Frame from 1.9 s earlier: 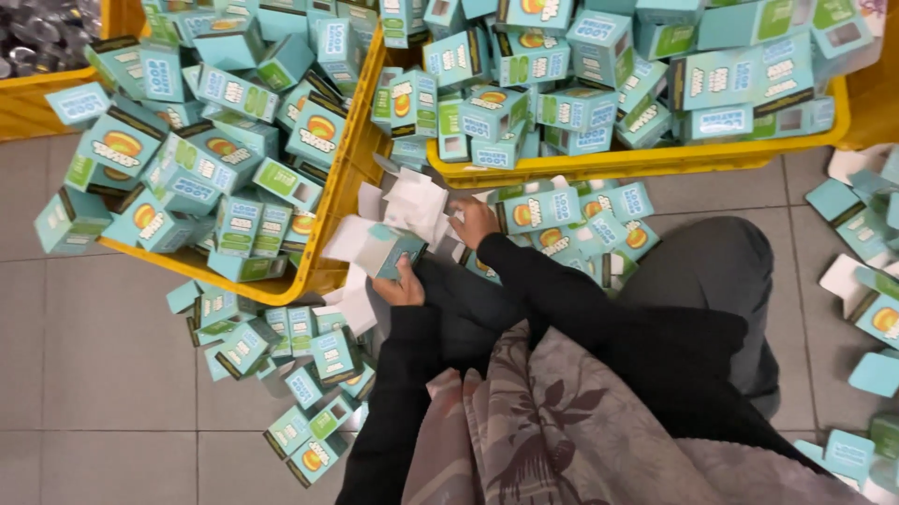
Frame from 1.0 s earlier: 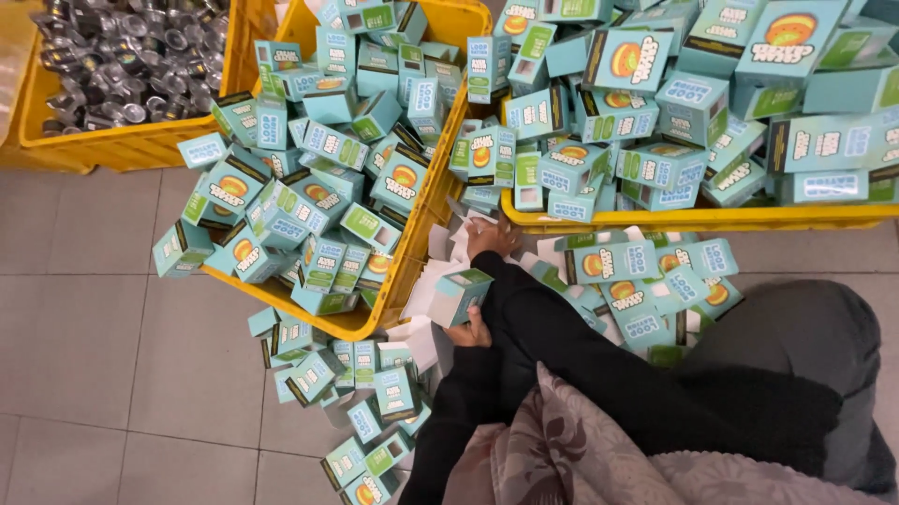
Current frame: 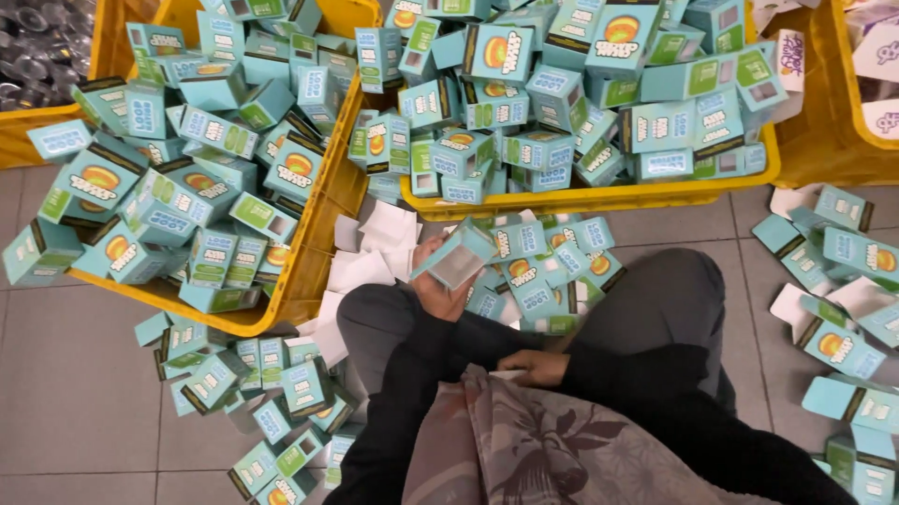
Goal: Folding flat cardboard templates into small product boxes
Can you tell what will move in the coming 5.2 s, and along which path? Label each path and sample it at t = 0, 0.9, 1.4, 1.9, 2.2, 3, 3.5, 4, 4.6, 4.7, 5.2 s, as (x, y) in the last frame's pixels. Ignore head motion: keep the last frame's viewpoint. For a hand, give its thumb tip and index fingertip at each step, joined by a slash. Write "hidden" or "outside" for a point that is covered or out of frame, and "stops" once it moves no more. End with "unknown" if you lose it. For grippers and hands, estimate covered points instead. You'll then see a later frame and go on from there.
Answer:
teal cardboard product box: (458, 258) (453, 252) (465, 258) (472, 261) (474, 261) (491, 289) (504, 299) (499, 286) stops
white cardboard insert: (507, 375) (505, 236) (498, 256) hidden hidden (490, 298) (507, 293) hidden hidden hidden hidden
left hand: (486, 261)/(446, 240) (480, 258)/(431, 231) (476, 270)/(446, 233) (476, 269)/(452, 237) (481, 282)/(455, 239) (498, 320)/(456, 261) (502, 329)/(477, 288) (535, 317)/(438, 246) (535, 308)/(435, 241) (532, 308)/(436, 243) (530, 307)/(464, 239)
right hand: (507, 383)/(499, 382) (517, 224)/(492, 221) (505, 250)/(482, 230) (483, 255)/(472, 266) (486, 250)/(466, 263) (546, 343)/(536, 280) (529, 320)/(525, 297) (518, 297)/(539, 235) (503, 257)/(501, 248) (503, 260)/(498, 251) (508, 289)/(490, 251)

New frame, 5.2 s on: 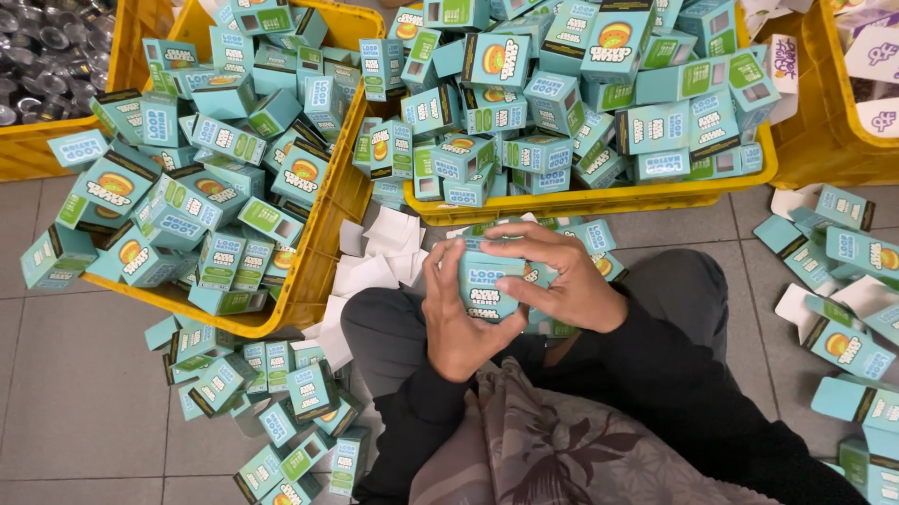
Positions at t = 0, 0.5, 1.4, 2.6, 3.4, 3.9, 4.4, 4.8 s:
teal cardboard product box: (492, 281) (485, 279) (494, 286) (493, 287) (498, 291) (502, 297) (493, 294) (504, 298)
left hand: (523, 301)/(457, 233) (521, 295)/(458, 247) (519, 304)/(465, 245) (515, 311)/(470, 253) (514, 312)/(466, 254) (513, 310)/(482, 255) (513, 305)/(466, 264) (520, 317)/(513, 289)
right hand: (499, 281)/(481, 243) (499, 272)/(480, 248) (495, 283)/(476, 260) (503, 268)/(485, 261) (532, 252)/(506, 229) (515, 262)/(511, 262) (524, 284)/(505, 278) (524, 305)/(532, 309)

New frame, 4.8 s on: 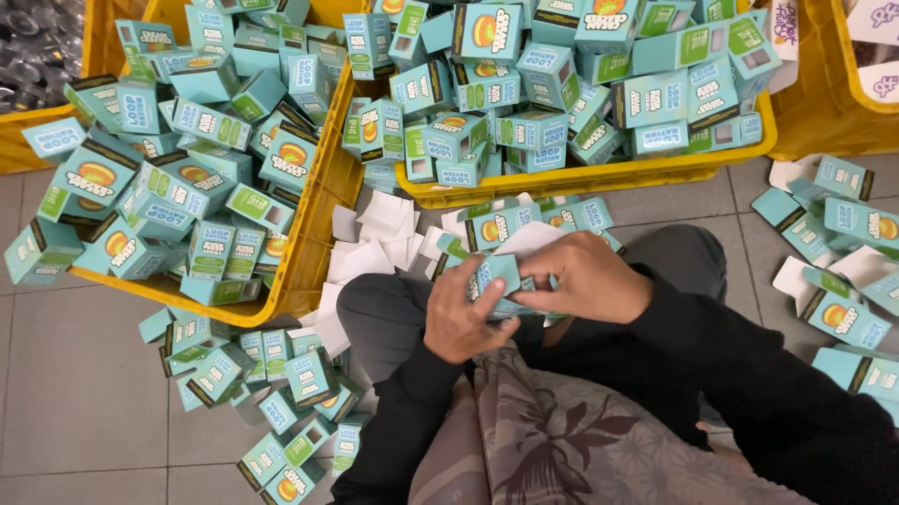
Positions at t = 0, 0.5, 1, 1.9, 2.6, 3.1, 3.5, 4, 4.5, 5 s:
teal cardboard product box: (499, 283) (484, 280) (483, 280) (478, 271) (482, 270) (483, 276) (488, 277) (499, 281) stops
left hand: (516, 302)/(507, 275) (506, 293)/(490, 272) (505, 292)/(466, 261) (508, 280)/(440, 245) (515, 285)/(453, 236) (516, 293)/(453, 230) (522, 296)/(470, 251) (527, 304)/(477, 264) (522, 298)/(474, 277) (514, 303)/(474, 292)
right hand: (519, 290)/(527, 294) (495, 274)/(505, 269) (531, 227)/(499, 233) (497, 253)/(485, 238) (527, 245)/(495, 236) (527, 268)/(500, 256) (510, 281)/(500, 257) (512, 284)/(494, 269) (506, 289)/(490, 278) (505, 302)/(483, 298)

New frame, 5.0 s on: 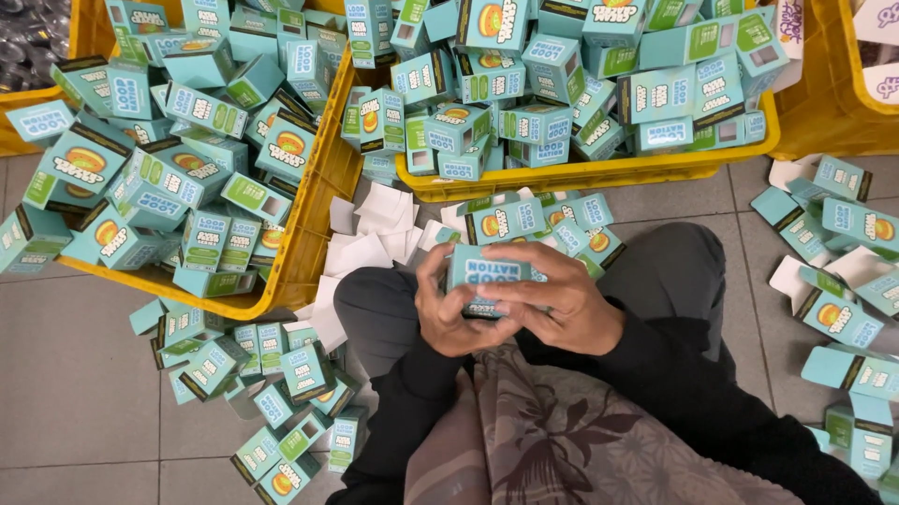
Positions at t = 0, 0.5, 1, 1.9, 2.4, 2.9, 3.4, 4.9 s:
teal cardboard product box: (493, 278) (499, 277) (504, 281) (485, 281) (492, 250) (469, 250) (430, 244) (109, 225)
left hand: (513, 299)/(472, 287) (524, 314)/(475, 289) (506, 288)/(505, 294) (471, 253)/(473, 234) (516, 313)/(454, 208) (476, 258)/(447, 221) (427, 244)/(410, 225) (90, 233)/(37, 248)
right hand: (504, 298)/(483, 293) (507, 306)/(513, 304) (499, 289)/(504, 254) (492, 242)/(480, 224) (490, 217)/(483, 205) (470, 261)/(474, 200) (431, 269)/(456, 190) (528, 241)/(518, 199)

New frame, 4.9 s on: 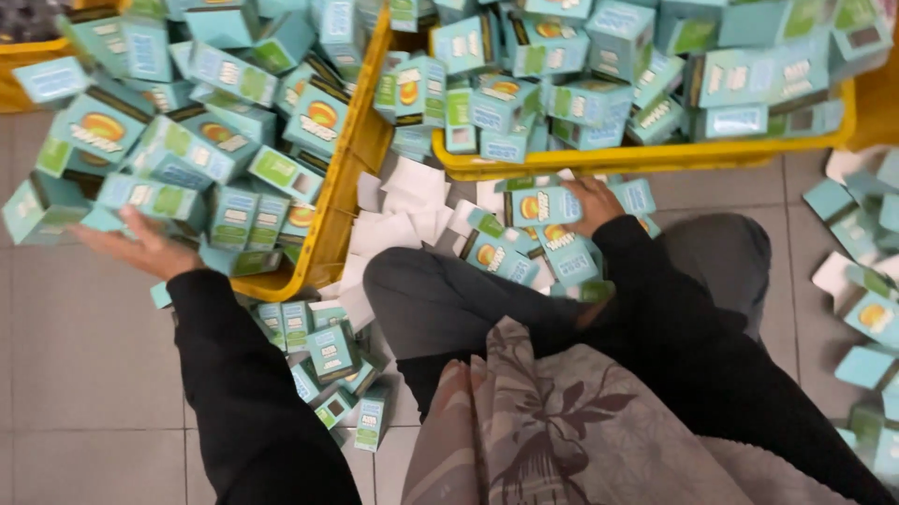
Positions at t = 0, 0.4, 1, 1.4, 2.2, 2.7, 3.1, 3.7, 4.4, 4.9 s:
teal cardboard product box: (145, 205) (179, 290) stops
teal cardboard product box: (545, 206) (573, 207) (520, 242) (531, 238) (570, 286) (571, 305) (565, 308) (552, 298) (557, 302) (555, 308)
left hand: (123, 209)/(70, 224) (495, 282)/(433, 230) (526, 255)/(512, 252) (524, 241)/(475, 207) (546, 280)/(506, 211) (559, 295)/(534, 246) (562, 282)/(529, 249) (579, 304)/(512, 245) (581, 294)/(497, 244) (550, 278)/(503, 241)
right hand: (569, 227)/(562, 183) (593, 244)/(591, 205) (539, 273)/(548, 216) (550, 252)/(565, 217) (604, 275)/(612, 173) (577, 290)/(573, 238) (562, 275)/(573, 264) (556, 277)/(565, 228) (571, 248)/(557, 239) (583, 249)/(553, 237)

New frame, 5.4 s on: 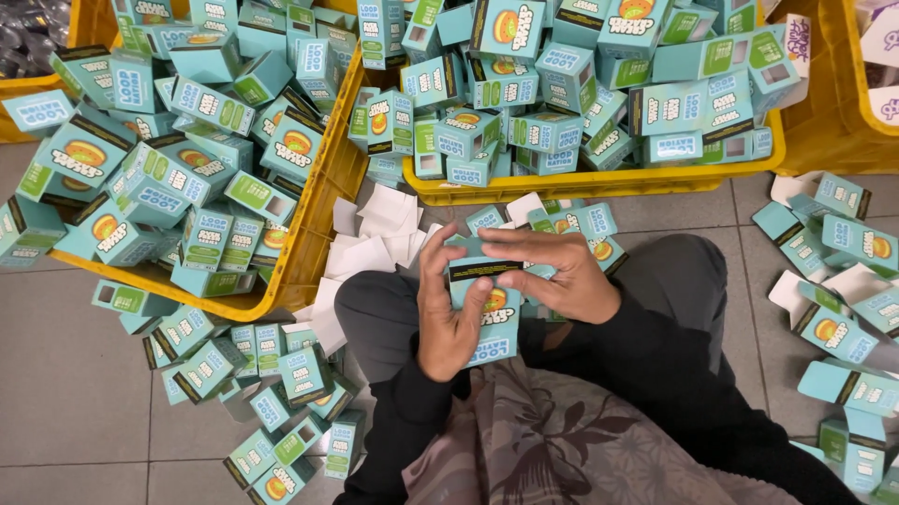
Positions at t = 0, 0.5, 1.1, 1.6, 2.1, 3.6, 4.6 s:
teal cardboard product box: (486, 303) (486, 299) (477, 294) (431, 267) (357, 258) (365, 285) (395, 256)
white cardboard insert: hidden hidden hidden hidden hidden (439, 278) (439, 236)
left hand: (482, 272)/(468, 246) (492, 275)/(472, 265) (478, 276)/(456, 273) (366, 236)/(369, 237) (401, 269)/(350, 257) (406, 280)/(361, 287) (427, 257)/(388, 249)
right hand: (500, 278)/(484, 247) (502, 275)/(503, 251) (488, 270)/(497, 256) (406, 211)/(406, 196) (390, 213)/(397, 222) (444, 273)/(439, 276) (449, 249)/(434, 234)

